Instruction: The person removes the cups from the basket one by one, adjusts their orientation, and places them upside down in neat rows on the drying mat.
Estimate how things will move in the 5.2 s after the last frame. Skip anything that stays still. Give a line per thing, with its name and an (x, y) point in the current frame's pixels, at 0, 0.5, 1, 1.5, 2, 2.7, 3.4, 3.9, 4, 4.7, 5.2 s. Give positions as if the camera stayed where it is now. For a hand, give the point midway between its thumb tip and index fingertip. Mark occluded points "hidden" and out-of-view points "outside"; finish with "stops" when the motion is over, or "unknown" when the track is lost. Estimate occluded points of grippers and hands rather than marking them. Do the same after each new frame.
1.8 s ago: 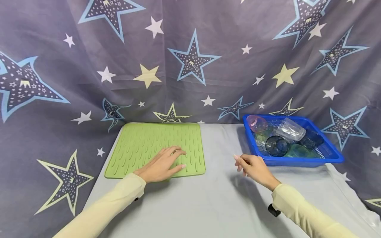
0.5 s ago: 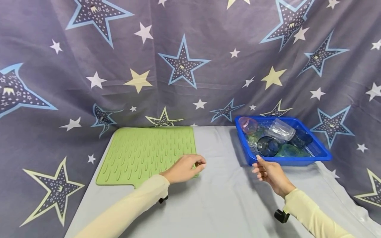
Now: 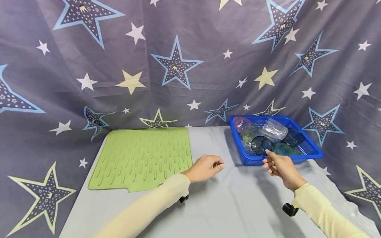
smoky gray transparent cup: (261, 145) (261, 145) (261, 145) (261, 145) (271, 144) (272, 141) (263, 142) (254, 142) (252, 142) (237, 146) (216, 143)
left hand: (219, 165) (237, 159) (242, 154) (242, 155) (241, 155) (241, 155) (241, 156) (233, 150) (233, 148) (222, 141) (205, 137)
right hand: (258, 155) (264, 153) (267, 150) (266, 148) (276, 147) (277, 146) (272, 147) (261, 148) (259, 149) (244, 149) (240, 157)

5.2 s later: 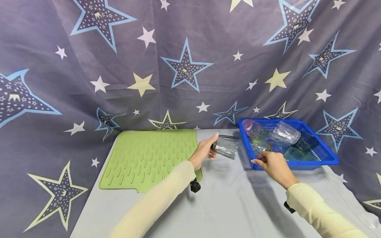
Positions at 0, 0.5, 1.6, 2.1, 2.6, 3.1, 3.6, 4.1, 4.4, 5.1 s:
smoky gray transparent cup: (225, 146) (205, 149) (158, 142) (140, 138) (128, 135) (125, 136) (127, 132) (127, 135) stops
left hand: (214, 140) (195, 140) (148, 133) (131, 129) (121, 126) (123, 129) (125, 129) (124, 131) (125, 132) (123, 129)

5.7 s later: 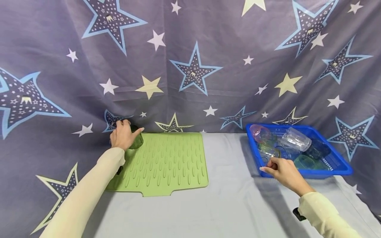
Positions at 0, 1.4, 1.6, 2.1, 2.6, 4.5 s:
left hand: (133, 127) (221, 158) (229, 161) (252, 170) (259, 168) (259, 168)
right hand: (258, 168) (262, 164) (264, 163) (269, 161) (280, 159) unknown

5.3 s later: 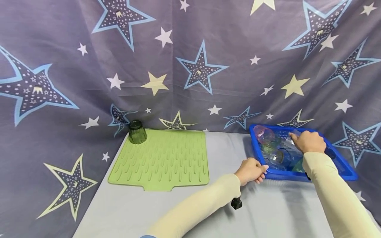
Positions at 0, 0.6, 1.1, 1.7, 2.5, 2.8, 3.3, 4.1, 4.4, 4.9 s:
clear colorless cup: (295, 141) (297, 142) (301, 144) (302, 145) (272, 148) (264, 151) (258, 153) (234, 147) (218, 144) (187, 136)
left hand: (261, 170) (261, 169) (260, 169) (260, 168) (247, 155) (245, 152) (242, 146) (222, 141) (205, 137) (178, 131)
right hand: (292, 137) (298, 141) (306, 143) (310, 149) (279, 153) (270, 155) (263, 158) (260, 170) stops

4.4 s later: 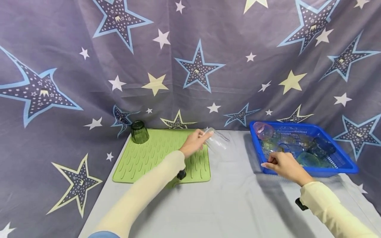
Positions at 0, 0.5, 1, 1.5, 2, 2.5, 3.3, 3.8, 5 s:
clear colorless cup: (217, 141) (187, 134) (168, 135) (157, 138) (149, 140) (140, 140) (150, 133) (157, 130) (157, 130)
left hand: (205, 135) (178, 129) (160, 131) (148, 131) (139, 132) (131, 134) (142, 127) (151, 125) (152, 126)

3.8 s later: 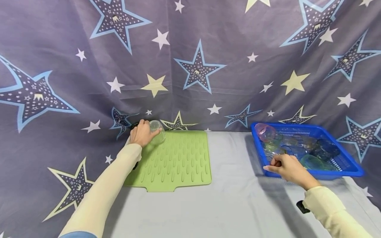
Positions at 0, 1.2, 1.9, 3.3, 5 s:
left hand: (151, 127) (151, 127) (159, 126) (258, 163) (262, 166)

